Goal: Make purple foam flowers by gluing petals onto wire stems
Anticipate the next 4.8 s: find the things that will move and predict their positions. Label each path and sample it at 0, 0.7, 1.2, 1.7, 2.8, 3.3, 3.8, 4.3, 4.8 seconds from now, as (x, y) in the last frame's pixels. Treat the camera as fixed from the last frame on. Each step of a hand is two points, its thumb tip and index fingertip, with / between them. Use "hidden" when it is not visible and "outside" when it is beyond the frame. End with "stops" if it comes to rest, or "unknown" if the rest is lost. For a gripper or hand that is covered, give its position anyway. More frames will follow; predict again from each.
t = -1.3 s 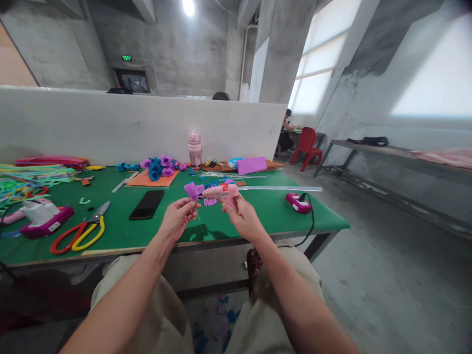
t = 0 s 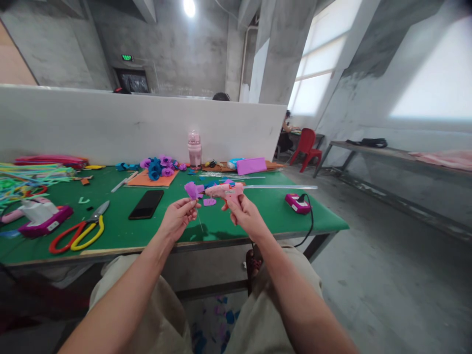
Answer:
pink hot glue gun: (226, 192) (245, 188) (246, 194) (250, 198) stops
purple foam flower on wire stem: (193, 191) (193, 191) (188, 189) (196, 193) (195, 194) (194, 194) (200, 195) (203, 197) (205, 198)
left hand: (198, 202)/(197, 202) (198, 202)/(199, 201) (195, 200)/(196, 200) (202, 204)/(204, 204) (204, 206)/(202, 206) (201, 205)/(199, 206) (207, 209)/(207, 210) stops
right hand: (228, 200)/(226, 200) (240, 197)/(241, 198) (248, 197)/(252, 203) (210, 205)/(206, 202) (204, 210)/(201, 200) (202, 212)/(198, 200) (209, 203)/(206, 202) (212, 201)/(209, 201) (204, 206)/(208, 203)

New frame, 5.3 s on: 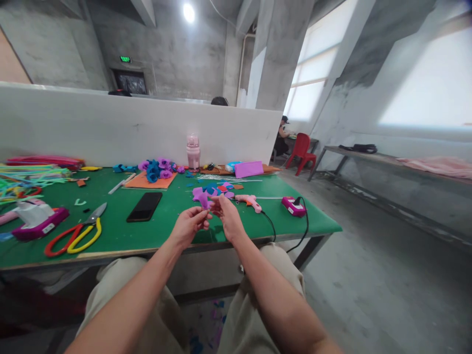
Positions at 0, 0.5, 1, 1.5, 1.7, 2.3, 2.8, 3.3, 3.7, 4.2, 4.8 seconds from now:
pink hot glue gun: (249, 201) (249, 201) (249, 201) (249, 199) (249, 200) (240, 190) (219, 192) (219, 194) stops
purple foam flower on wire stem: (204, 200) (203, 199) (199, 198) (198, 195) (197, 195) (194, 195) stops
left hand: (209, 212)/(208, 213) (207, 212)/(208, 214) (206, 210)/(206, 211) (204, 207)/(201, 209) (204, 207)/(201, 209) (199, 205)/(196, 208) stops
right hand: (218, 199)/(213, 203) (207, 210)/(205, 211) (210, 205)/(206, 206) (250, 194)/(250, 200) (253, 204)/(257, 207) (243, 190)/(238, 194) (223, 200)/(223, 194) (221, 203)/(218, 195) (219, 205)/(218, 194) stops

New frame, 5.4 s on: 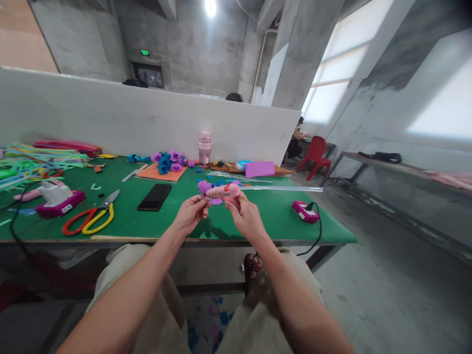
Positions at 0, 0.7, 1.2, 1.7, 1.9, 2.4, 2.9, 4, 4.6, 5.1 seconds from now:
pink hot glue gun: (226, 192) (226, 192) (226, 192) (226, 192) (226, 192) (230, 191) (254, 191) (263, 202) stops
purple foam flower on wire stem: (204, 187) (204, 188) (204, 188) (204, 187) (204, 187) (204, 187) (203, 187) (213, 195) stops
left hand: (209, 199)/(207, 203) (210, 200)/(207, 202) (210, 200)/(207, 202) (210, 200)/(207, 203) (210, 200)/(207, 203) (209, 199)/(206, 202) (207, 198)/(205, 201) (218, 208)/(213, 209) (220, 209)/(217, 210) (220, 209)/(217, 210)
right hand: (228, 202)/(228, 192) (228, 202)/(228, 192) (228, 202)/(228, 192) (228, 202)/(229, 192) (228, 202)/(229, 192) (233, 200)/(231, 197) (254, 201)/(254, 199) (211, 206)/(217, 201) (217, 205)/(221, 202) (220, 201)/(220, 201)

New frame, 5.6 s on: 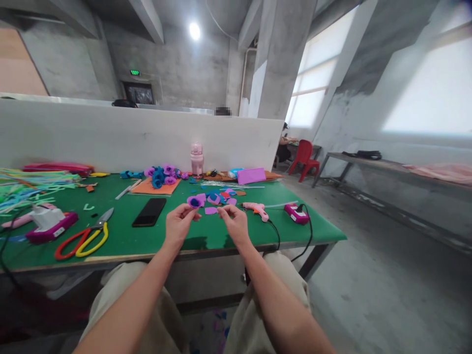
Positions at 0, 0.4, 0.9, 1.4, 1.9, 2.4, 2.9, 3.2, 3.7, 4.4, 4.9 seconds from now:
purple foam flower on wire stem: (195, 203) (211, 212) (209, 211) (210, 214) (185, 195) (192, 184) (187, 188) (191, 189) (200, 188) (202, 192) (201, 192)
left hand: (199, 209)/(199, 207) (208, 218)/(208, 216) (210, 218)/(209, 218) (211, 220)/(210, 219) (192, 206)/(188, 207) (197, 192)/(193, 195) (193, 198)/(189, 199) (194, 198)/(192, 200) (206, 195)/(204, 197) (211, 200)/(210, 203) (210, 199)/(208, 207)
right hand: (219, 209)/(217, 211) (207, 217)/(207, 211) (207, 218)/(208, 214) (208, 219)/(207, 215) (220, 213)/(220, 208) (214, 200)/(211, 201) (215, 207)/(216, 206) (213, 208)/(211, 207) (215, 200)/(215, 206) (218, 203)/(218, 207) (216, 206)/(217, 202)

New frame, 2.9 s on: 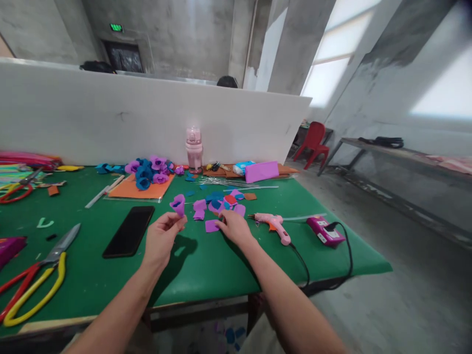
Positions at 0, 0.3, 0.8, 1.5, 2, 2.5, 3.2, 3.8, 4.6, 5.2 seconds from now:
pink hot glue gun: (272, 222) (272, 222) (272, 222) (272, 222) (272, 222) (272, 222) (272, 222) (273, 222) (269, 222) (233, 238)
purple foam flower on wire stem: (178, 205) (184, 205) (198, 203) (200, 208) (200, 207) (195, 204) (201, 210) (215, 217) (216, 220) (215, 222)
purple foam petal: (216, 207) (214, 208) (216, 214) (218, 218) (217, 218) (212, 218) (218, 224) (210, 248) stops
left hand: (188, 220)/(182, 219) (189, 220)/(186, 221) (207, 214)/(204, 215) (214, 220)/(212, 222) (212, 219)/(209, 227) (205, 219)/(204, 223) (219, 228)/(213, 228) (212, 242)/(209, 245) stops
right hand: (218, 221)/(220, 219) (215, 222)/(212, 221) (219, 216)/(219, 222) (223, 223)/(223, 226) (221, 229)/(222, 221) (224, 228)/(225, 219) (220, 225)/(222, 225) (278, 227)/(283, 233) (269, 217)/(256, 228) (240, 247)/(240, 252)

